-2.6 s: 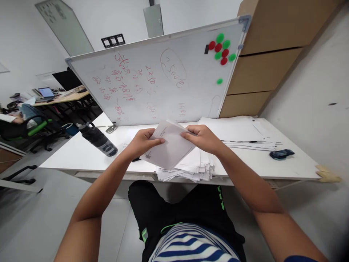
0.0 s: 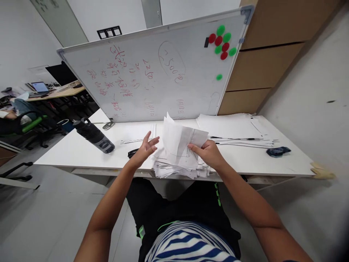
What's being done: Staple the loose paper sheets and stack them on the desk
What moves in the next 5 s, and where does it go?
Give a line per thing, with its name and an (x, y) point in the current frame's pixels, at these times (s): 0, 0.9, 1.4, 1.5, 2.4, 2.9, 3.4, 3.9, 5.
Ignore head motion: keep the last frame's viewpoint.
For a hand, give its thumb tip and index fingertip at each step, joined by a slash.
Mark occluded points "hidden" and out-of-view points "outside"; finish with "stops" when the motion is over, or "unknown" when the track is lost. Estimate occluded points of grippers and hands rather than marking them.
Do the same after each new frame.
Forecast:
paper sheets with a printed table: (183, 144) (180, 141) (177, 141) (179, 143) (173, 143) (162, 141) (162, 143) (157, 153) (159, 153)
left hand: (154, 147)/(151, 130) (163, 145)/(162, 143) (162, 147)/(161, 147) (162, 149)/(162, 149) (142, 153)/(138, 147) (139, 154)/(135, 151) (139, 154)/(136, 150) (137, 151)/(139, 149) (153, 142)/(148, 138)
right hand: (188, 145)/(186, 144) (194, 143)/(193, 143) (193, 143)/(192, 142) (193, 144)/(192, 143) (183, 145)/(190, 147) (169, 144)/(171, 144) (169, 144)/(171, 144) (162, 141)/(165, 149) (163, 144)/(168, 152)

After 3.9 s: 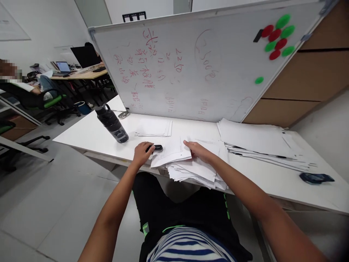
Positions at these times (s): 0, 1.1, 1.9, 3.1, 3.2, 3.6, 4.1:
black stapler: (154, 148) (147, 149) (153, 148) stops
paper sheets with a printed table: (172, 151) (174, 151) (172, 152) (195, 146) stops
left hand: (153, 145)/(154, 143) (169, 138)/(163, 133) (142, 139)/(143, 139) (142, 140)/(145, 143) (143, 140)/(144, 141) (149, 137)/(146, 132) (161, 132)/(160, 134)
right hand: (183, 141)/(183, 149) (183, 144)/(186, 153) (182, 145)/(187, 152) (224, 147)/(229, 143) (231, 148)/(234, 144) (236, 152)/(235, 147) (234, 151)/(235, 146)

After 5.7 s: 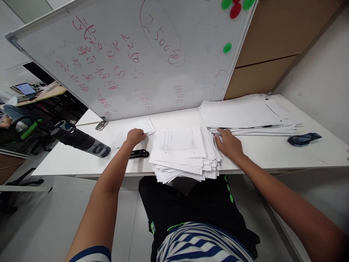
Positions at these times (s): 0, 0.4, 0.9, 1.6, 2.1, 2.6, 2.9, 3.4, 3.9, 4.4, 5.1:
paper sheets with lines of text: (135, 127) (134, 128) (145, 119) (183, 144) (246, 156) (177, 145) (180, 139) (186, 138) (187, 139) (186, 152) (185, 152)
left hand: (145, 135)/(143, 136) (145, 135)/(145, 135) (146, 124)/(147, 125) (163, 153)/(161, 155) (216, 171)/(216, 171) (164, 152)/(164, 143) (162, 144)/(162, 140) (171, 147)/(169, 142) (170, 146)/(170, 141) (167, 149)/(168, 144) (145, 157)/(136, 145)
right hand: (217, 136)/(218, 130) (217, 136)/(218, 129) (217, 135)/(217, 128) (216, 155)/(210, 147) (258, 165)/(232, 157) (195, 149)/(195, 132) (203, 143)/(202, 134) (208, 145)/(207, 137) (211, 144)/(207, 139) (210, 153)/(204, 148) (203, 153)/(199, 151)

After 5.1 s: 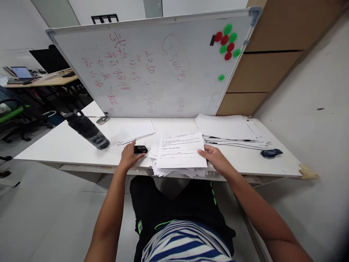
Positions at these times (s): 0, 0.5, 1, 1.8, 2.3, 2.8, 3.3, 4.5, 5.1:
black stapler: (139, 150) (135, 149) (134, 149) (134, 149) (135, 149) (137, 149) (138, 150) (128, 154) (138, 150)
paper sheets with lines of text: (182, 151) (159, 149) (161, 144) (160, 145) (159, 146) (155, 150) stops
left hand: (144, 153)/(137, 141) (138, 150)/(134, 144) (136, 150)/(132, 144) (137, 150)/(132, 144) (139, 150)/(133, 145) (140, 150)/(135, 145) (133, 136)/(133, 137) (145, 139)/(140, 138) (141, 135)/(138, 136)
right hand: (197, 150)/(194, 150) (169, 141)/(169, 144) (170, 135)/(167, 130) unknown

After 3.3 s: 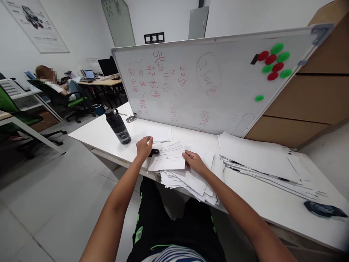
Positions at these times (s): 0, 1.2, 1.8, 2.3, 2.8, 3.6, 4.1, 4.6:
black stapler: (153, 152) (144, 152) (153, 152) stops
paper sheets with lines of text: (168, 156) (168, 155) (167, 156) (193, 150) (192, 156) (194, 160) stops
left hand: (152, 139)/(152, 139) (162, 143)/(158, 141) (159, 139)/(157, 139) (142, 144)/(146, 148) (144, 145)/(147, 148) (151, 136)/(152, 137) (161, 137)/(156, 134) (154, 137)/(155, 134)
right hand: (183, 153)/(180, 152) (183, 154)/(179, 156) (175, 158)/(178, 162) (206, 154)/(204, 153) (208, 163)/(205, 161) (232, 174)/(240, 168) (236, 173)/(239, 169) (236, 173)/(238, 170)

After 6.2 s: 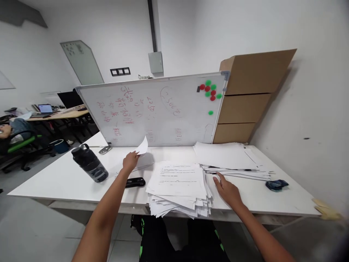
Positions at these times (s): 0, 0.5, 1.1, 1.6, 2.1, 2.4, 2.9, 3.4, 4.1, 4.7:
paper sheets with barcodes: (140, 151) (175, 164) (181, 176) (181, 175) (182, 191) (182, 192) (180, 192) (188, 187) (166, 181) (164, 182)
right hand: (216, 178)/(217, 173) (205, 186)/(194, 169) (202, 175)/(197, 170) (203, 182)/(199, 181) (210, 191)/(205, 185) (210, 191)/(204, 184) (201, 191)/(196, 185) (202, 188)/(200, 186) (173, 177)/(171, 172) (170, 176)/(167, 171)

